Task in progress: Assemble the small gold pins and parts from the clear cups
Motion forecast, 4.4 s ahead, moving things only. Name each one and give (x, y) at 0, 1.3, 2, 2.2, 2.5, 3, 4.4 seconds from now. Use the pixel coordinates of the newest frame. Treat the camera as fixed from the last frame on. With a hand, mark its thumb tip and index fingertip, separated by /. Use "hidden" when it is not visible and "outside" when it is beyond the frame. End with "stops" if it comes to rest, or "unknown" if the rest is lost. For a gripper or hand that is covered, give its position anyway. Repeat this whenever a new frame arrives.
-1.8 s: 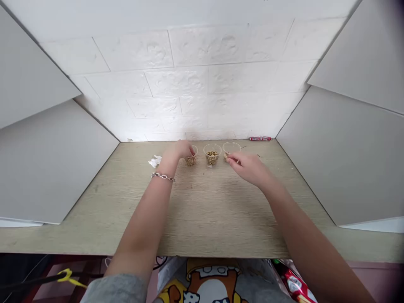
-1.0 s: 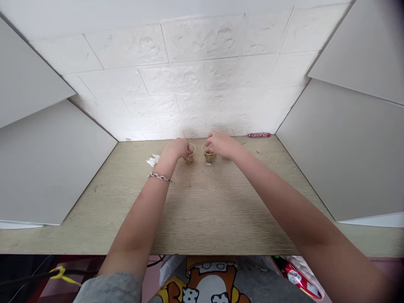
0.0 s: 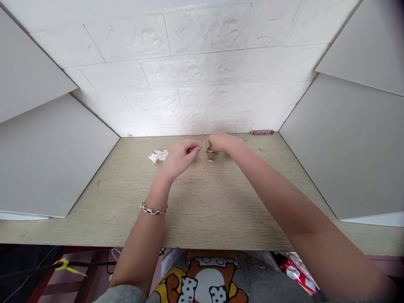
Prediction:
left hand: (201, 148)/(200, 154) (214, 160)/(213, 165) (212, 156)/(212, 162) (213, 156)/(214, 161) (212, 156)/(214, 158) (214, 161)/(218, 160) (212, 158)/(213, 161)

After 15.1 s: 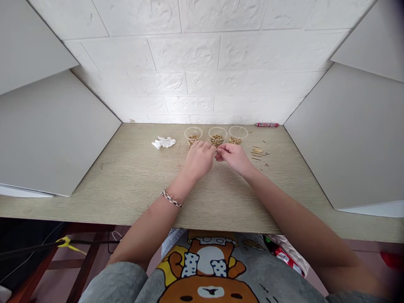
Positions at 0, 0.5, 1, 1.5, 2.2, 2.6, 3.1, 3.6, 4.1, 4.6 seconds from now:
left hand: (210, 152)/(212, 155) (211, 148)/(212, 154) (212, 150)/(212, 155) (213, 149)/(215, 154) (215, 148)/(218, 154) (216, 146)/(218, 153) (214, 148)/(216, 154) (212, 149)/(214, 153) stops

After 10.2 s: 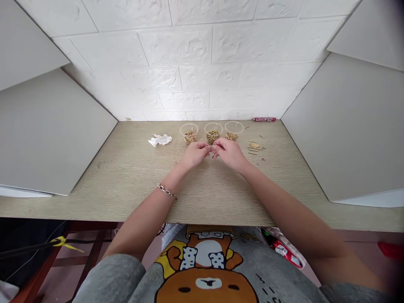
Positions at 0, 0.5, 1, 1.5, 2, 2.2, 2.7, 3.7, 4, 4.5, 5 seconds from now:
left hand: (211, 147)/(212, 153) (209, 145)/(212, 151) (209, 145)/(212, 151) (211, 145)/(213, 150) (212, 146)/(218, 143) (211, 145)/(213, 132) (212, 138)/(213, 149) (210, 138)/(210, 149) stops

